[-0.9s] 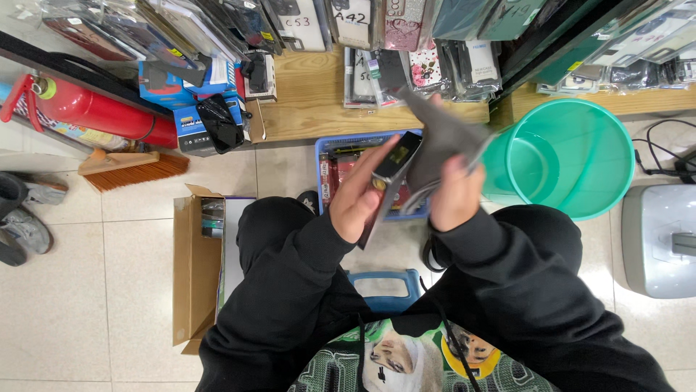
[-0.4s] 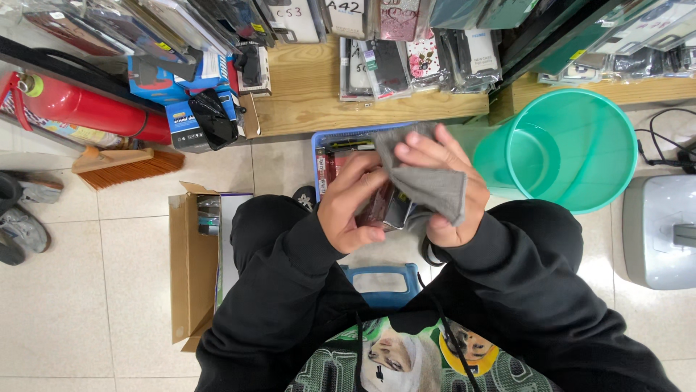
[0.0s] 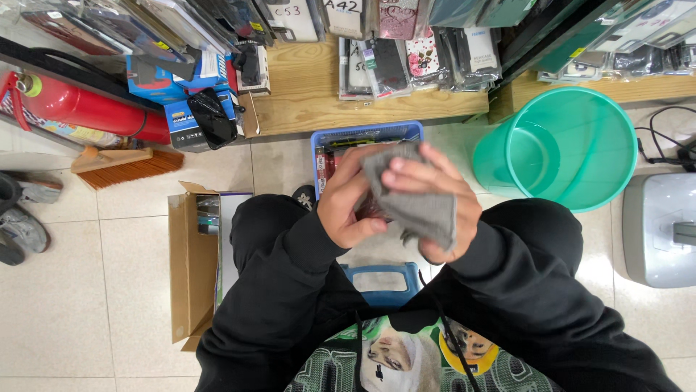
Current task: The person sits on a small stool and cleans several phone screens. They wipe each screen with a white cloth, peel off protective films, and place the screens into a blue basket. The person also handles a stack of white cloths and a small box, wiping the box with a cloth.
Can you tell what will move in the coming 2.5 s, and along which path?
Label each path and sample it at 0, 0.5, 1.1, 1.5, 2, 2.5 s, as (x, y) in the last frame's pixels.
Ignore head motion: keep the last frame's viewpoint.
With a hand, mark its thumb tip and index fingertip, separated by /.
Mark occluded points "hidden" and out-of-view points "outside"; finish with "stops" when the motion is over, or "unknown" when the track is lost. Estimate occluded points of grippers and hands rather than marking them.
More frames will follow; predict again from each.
red and black product box: (369, 204) (310, 153) (281, 150) (269, 165) (90, 275) (177, 257)
gray cleaning cloth: (415, 203) (414, 153) (364, 209) (357, 204) (418, 174) (418, 188)
left hand: (384, 231)/(398, 165) (242, 131)/(289, 109) (230, 184)/(209, 133) (307, 201)/(219, 161) (132, 265)/(47, 269) (204, 254)/(156, 249)
right hand: (429, 254)/(388, 196) (447, 151)/(438, 155) (391, 186)/(387, 187) (387, 173)/(361, 167) (456, 151)/(431, 132) (449, 158)/(419, 156)

